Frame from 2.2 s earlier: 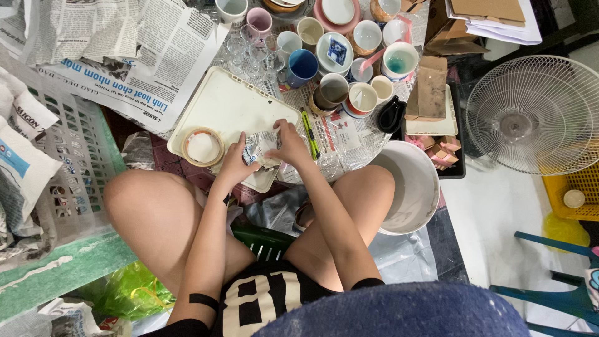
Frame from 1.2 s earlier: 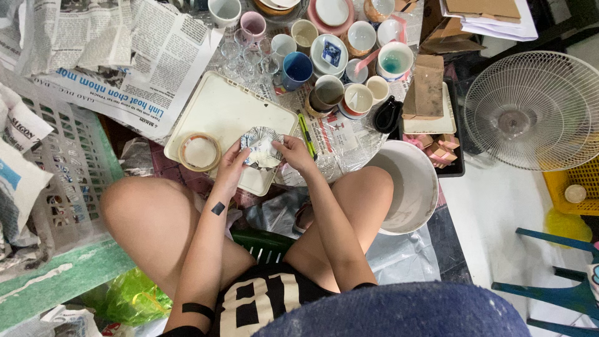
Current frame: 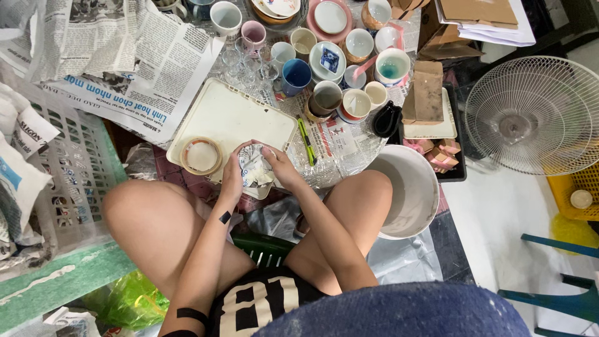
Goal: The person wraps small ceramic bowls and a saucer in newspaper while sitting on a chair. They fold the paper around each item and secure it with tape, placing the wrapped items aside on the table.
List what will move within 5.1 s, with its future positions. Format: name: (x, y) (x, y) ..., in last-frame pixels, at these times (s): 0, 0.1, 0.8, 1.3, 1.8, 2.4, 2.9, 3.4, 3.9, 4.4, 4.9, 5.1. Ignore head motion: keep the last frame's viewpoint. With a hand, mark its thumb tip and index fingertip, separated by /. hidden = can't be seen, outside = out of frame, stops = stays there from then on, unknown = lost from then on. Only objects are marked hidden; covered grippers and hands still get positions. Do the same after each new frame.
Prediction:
newspaper-wrapped saucer: (255, 165) (255, 165) (256, 163) (259, 163) (304, 156) (347, 140) (353, 143) stops
small red and cream bowl: (356, 102) (356, 102) (356, 102) (356, 102) (356, 102) (356, 102) (356, 103) (341, 114) (270, 169) (256, 167) stops
left hand: (237, 154)/(250, 145) (236, 153)/(250, 145) (249, 158)/(246, 149) (241, 156)/(247, 151) (246, 156)/(252, 149) (252, 159)/(254, 152) (235, 153)/(235, 145) (248, 157)/(254, 149) (262, 165)/(262, 153) (245, 166)/(245, 151) stops
right hand: (265, 150)/(257, 150) (264, 150)/(258, 152) (263, 153)/(258, 150) (263, 153)/(259, 150) (316, 153)/(319, 144) (364, 137)/(367, 134) (351, 121)/(351, 116) (338, 141)/(333, 134) (266, 183)/(264, 171) (257, 185)/(254, 177) (288, 150)/(284, 144) (300, 119)/(304, 103)

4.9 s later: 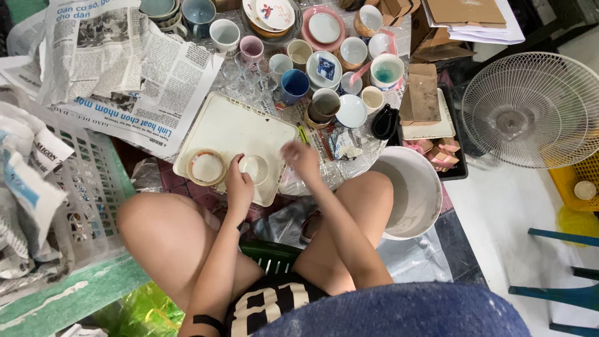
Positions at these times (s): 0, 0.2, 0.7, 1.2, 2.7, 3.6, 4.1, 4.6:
small red and cream bowl: (253, 169) (257, 170) (284, 149) (297, 144) (262, 157) (261, 159) (261, 161) (252, 163)
newspaper piece with blue headline: (92, 49) (92, 49) (92, 49) (124, 52) (268, 141) (267, 147) (267, 149) (262, 149)
roll of masking tape: (207, 168) (207, 168) (207, 168) (207, 168) (207, 168) (195, 160) stops
left hand: (243, 172)/(241, 153) (246, 171)/(245, 155) (223, 121)/(189, 102) (161, 96)/(162, 91) (239, 181)/(236, 178) (230, 160)/(222, 160) (222, 184)/(208, 183) (208, 167)/(205, 171)
right hand: (287, 155)/(283, 150) (298, 124)/(300, 109) (287, 149)/(283, 143) (305, 146)/(302, 133) (273, 162)/(277, 147) (272, 160)/(273, 147) (270, 163)/(270, 146) (265, 167)/(265, 149)

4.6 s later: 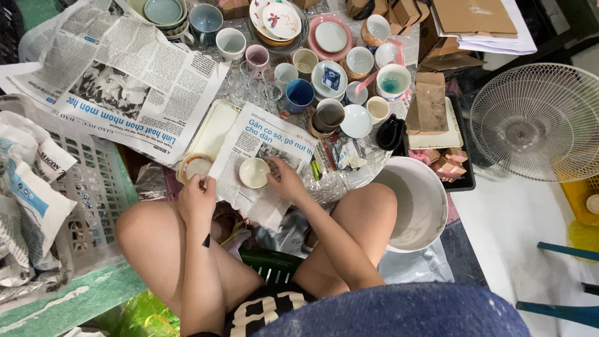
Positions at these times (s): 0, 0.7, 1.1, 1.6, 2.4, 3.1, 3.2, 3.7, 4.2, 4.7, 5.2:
small red and cream bowl: (254, 172) (255, 170) hidden hidden hidden hidden hidden (265, 172) stops
left hand: (210, 176)/(207, 180) (219, 171)/(221, 171) (259, 177)/(258, 173) (251, 189)/(255, 178) (248, 192)/(254, 185) (244, 190)/(254, 178) (249, 190)/(253, 182) (260, 193)/(258, 184) (260, 186)/(257, 191) (259, 188)/(257, 188) (260, 198)/(258, 189)
right hand: (267, 177)/(266, 159) (263, 189)/(267, 178) (267, 187)/(268, 164) (269, 192)/(261, 176) (270, 186)/(262, 177) (264, 192)/(262, 185) (265, 189)/(262, 184) (267, 181)/(266, 178) (284, 212)/(287, 187) (268, 177)/(266, 170) (265, 170)/(263, 168)

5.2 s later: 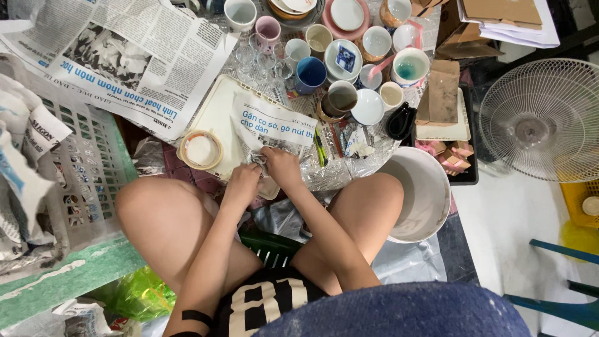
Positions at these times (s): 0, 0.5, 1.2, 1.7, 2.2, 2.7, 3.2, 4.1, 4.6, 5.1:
newspaper piece with blue headline: (271, 137) (270, 137) (269, 135) (269, 132) (269, 134) (268, 134) (259, 133) (258, 137) (257, 138) (265, 139)
left hand: (260, 184)/(259, 175) (263, 180)/(257, 176) (260, 179)/(259, 171) (258, 178)/(260, 169) (268, 177)/(265, 159) (264, 177)/(268, 167) (274, 176)/(269, 165) (272, 169)/(265, 156) (266, 171)/(263, 163) (267, 178)/(262, 163)
right hand: (267, 156)/(265, 153) (264, 170)/(264, 161) (275, 175)/(267, 170) (271, 177)/(267, 165) (287, 166)/(290, 160) (281, 159)/(298, 149) (284, 154)/(288, 152) (276, 165)/(277, 144) (275, 169)/(270, 158) (269, 171)/(270, 162)

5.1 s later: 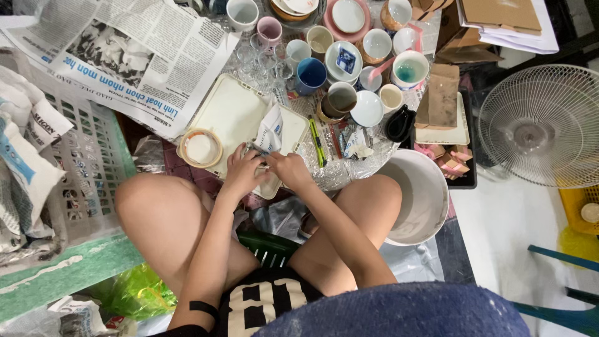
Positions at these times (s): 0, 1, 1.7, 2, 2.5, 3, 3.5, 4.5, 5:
newspaper piece with blue headline: (266, 139) (268, 144) (271, 148) (271, 153) (267, 154) (270, 153) (263, 162) stops
left hand: (267, 177)/(262, 162) (267, 175)/(263, 167) (272, 181)/(268, 171) (271, 179)/(266, 173) (266, 183)/(256, 151) (274, 152)/(270, 130) (256, 158)/(255, 152) (246, 160)/(240, 154) (252, 158)/(247, 160)
right hand: (270, 170)/(271, 161) (279, 153)/(285, 148) (275, 153)/(277, 148) (281, 160)/(277, 151) (273, 180)/(279, 166) (267, 182)/(274, 165) (264, 181)/(266, 171) (263, 156)/(271, 150) (265, 157)/(275, 153)

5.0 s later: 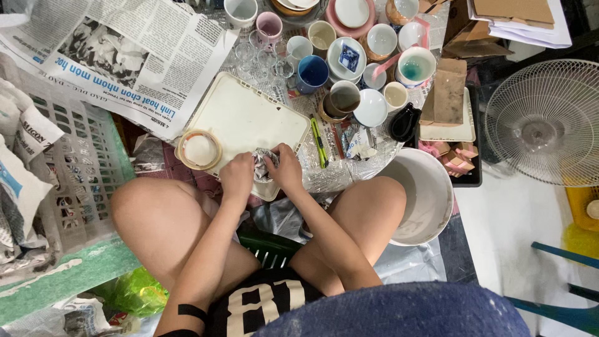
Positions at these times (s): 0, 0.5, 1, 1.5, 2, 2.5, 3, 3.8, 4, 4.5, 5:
roll of masking tape: (199, 150) (199, 150) (199, 150) (199, 150) (199, 150) (199, 150) (199, 150) (199, 150) (199, 150) (207, 137) (255, 146)
left hand: (252, 158)/(247, 161) (258, 168)/(245, 159) (269, 179)/(245, 155) (278, 181)/(261, 148) (272, 184)/(258, 145) (273, 171)/(261, 140) (276, 179)/(258, 146) (272, 178)/(251, 143) (274, 175)/(240, 131) (219, 152)/(216, 143) (267, 166)/(258, 152)
right hand: (265, 157)/(275, 153) (263, 160)/(272, 153) (263, 168)/(271, 153) (269, 161)/(267, 146) (265, 164)/(264, 147) (271, 161)/(268, 133) (268, 152)/(272, 133) (270, 156)/(266, 136) (272, 148)/(268, 137) (266, 153)/(264, 134) (269, 149)/(271, 145)

